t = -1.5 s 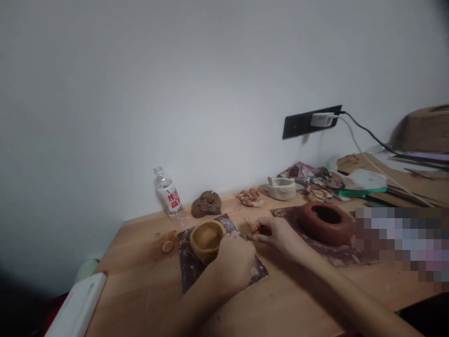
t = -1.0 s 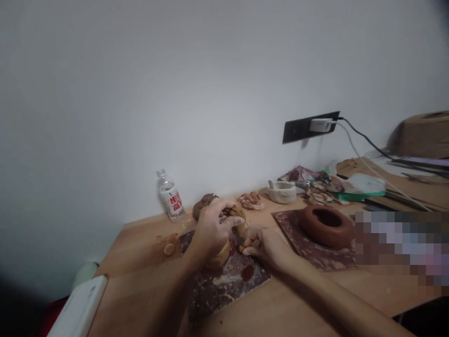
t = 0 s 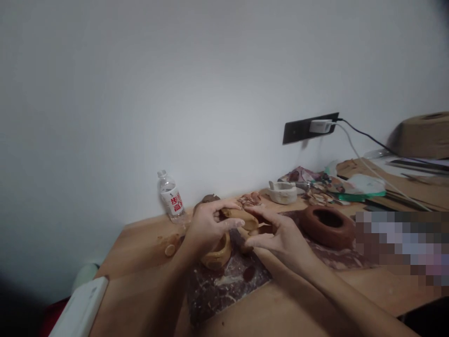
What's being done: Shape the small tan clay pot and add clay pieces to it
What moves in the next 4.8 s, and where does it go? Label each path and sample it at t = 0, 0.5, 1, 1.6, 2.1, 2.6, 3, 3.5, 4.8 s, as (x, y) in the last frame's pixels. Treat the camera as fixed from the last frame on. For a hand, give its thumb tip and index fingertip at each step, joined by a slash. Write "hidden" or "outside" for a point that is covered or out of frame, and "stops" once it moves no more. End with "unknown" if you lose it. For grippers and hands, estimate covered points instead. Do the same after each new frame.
elongated tan clay lump: (241, 219) (241, 221) (239, 213) (255, 271) (257, 270) (250, 264) stops
small tan clay piece: hidden hidden (273, 218) (267, 222) (265, 223) (258, 208) (215, 192) stops
left hand: (243, 224)/(243, 212) (243, 222)/(239, 216) (243, 214)/(239, 211) (248, 260)/(248, 260) (254, 259)/(255, 260) (243, 225)/(247, 220) (201, 185)/(199, 179) (192, 191)/(193, 184) (188, 193)/(189, 187)
right hand: (241, 237)/(240, 215) (249, 230)/(246, 228) (269, 215)/(268, 223) (268, 222)/(262, 223) (266, 222)/(259, 219) (256, 209)/(255, 210) (214, 185)/(213, 193) (210, 182)/(204, 196) (214, 177)/(208, 193)

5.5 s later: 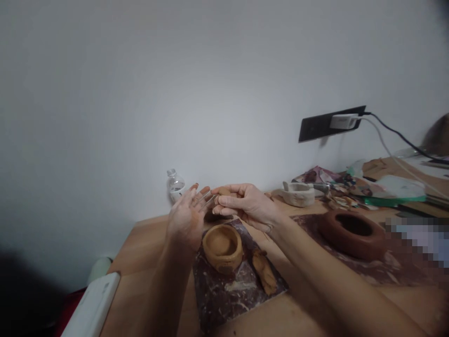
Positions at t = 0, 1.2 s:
right hand: (218, 198)/(214, 195) (221, 179)/(222, 193)

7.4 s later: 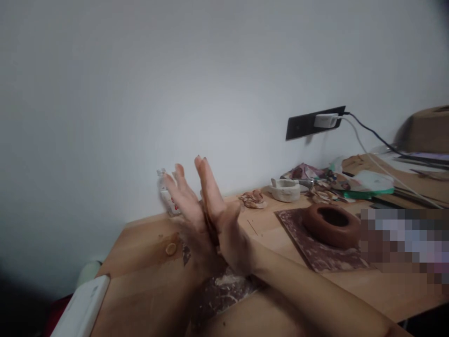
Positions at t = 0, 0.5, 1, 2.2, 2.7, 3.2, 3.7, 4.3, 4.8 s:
small tan clay piece: (211, 227) hidden hidden hidden (180, 216) hidden hidden (176, 222) (176, 222)
right hand: (227, 214)/(193, 161) (199, 215)/(186, 164) (235, 170)/(226, 152) (164, 283)/(175, 205) (184, 252)/(181, 206) (194, 234)/(188, 188) (192, 236)/(193, 189) (178, 267)/(176, 217) (192, 241)/(184, 198)

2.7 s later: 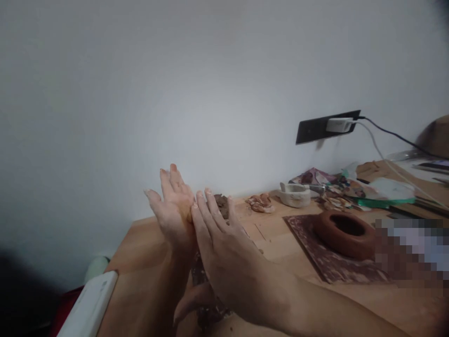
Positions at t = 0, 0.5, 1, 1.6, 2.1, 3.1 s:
left hand: (147, 188)/(164, 168) (175, 185)/(188, 168) (177, 185)/(194, 169) (148, 185)/(169, 169) (165, 188)/(184, 171) (147, 187)/(171, 169)
right hand: (194, 252)/(191, 206) (203, 234)/(198, 188) (202, 236)/(203, 189) (187, 266)/(187, 216) (202, 240)/(195, 198) (196, 253)/(191, 210)

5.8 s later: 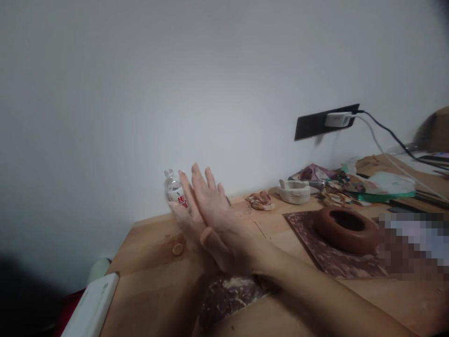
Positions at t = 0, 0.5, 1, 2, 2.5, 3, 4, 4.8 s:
small tan clay piece: hidden (225, 220) (220, 218) (211, 216) (214, 221) (221, 227) (226, 235) (225, 235)
right hand: (174, 250)/(172, 188) (221, 177)/(210, 164) (186, 226)/(181, 193) (220, 194)/(205, 183) (220, 226)/(215, 223) (225, 229)/(223, 227) (227, 243)/(223, 234) (228, 244)/(226, 238)

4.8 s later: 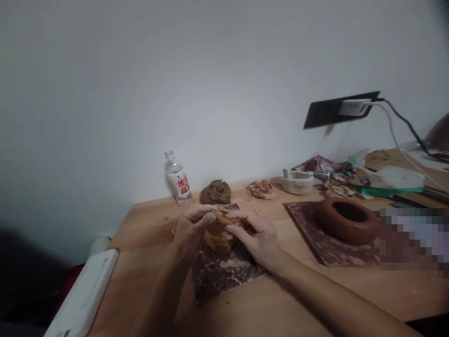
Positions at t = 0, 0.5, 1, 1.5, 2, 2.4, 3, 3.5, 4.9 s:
small tan clay piece: (224, 218) (223, 218) (222, 223) (219, 232) (219, 237) (226, 220) (229, 227) (234, 218) (238, 222)
left hand: (218, 214)/(218, 210) (222, 219)/(220, 208) (222, 223)/(220, 219) (218, 232)/(219, 228) (220, 237)/(219, 230) (220, 218)/(224, 217) (227, 223)/(227, 225) (226, 220)/(234, 213) (234, 223)/(236, 221)
right hand: (227, 226)/(225, 220) (227, 226)/(228, 220) (230, 231)/(224, 225) (228, 242)/(223, 239) (229, 246)/(223, 242) (236, 233)/(231, 228) (237, 237)/(229, 231) (241, 228)/(236, 221) (239, 232)/(234, 211)

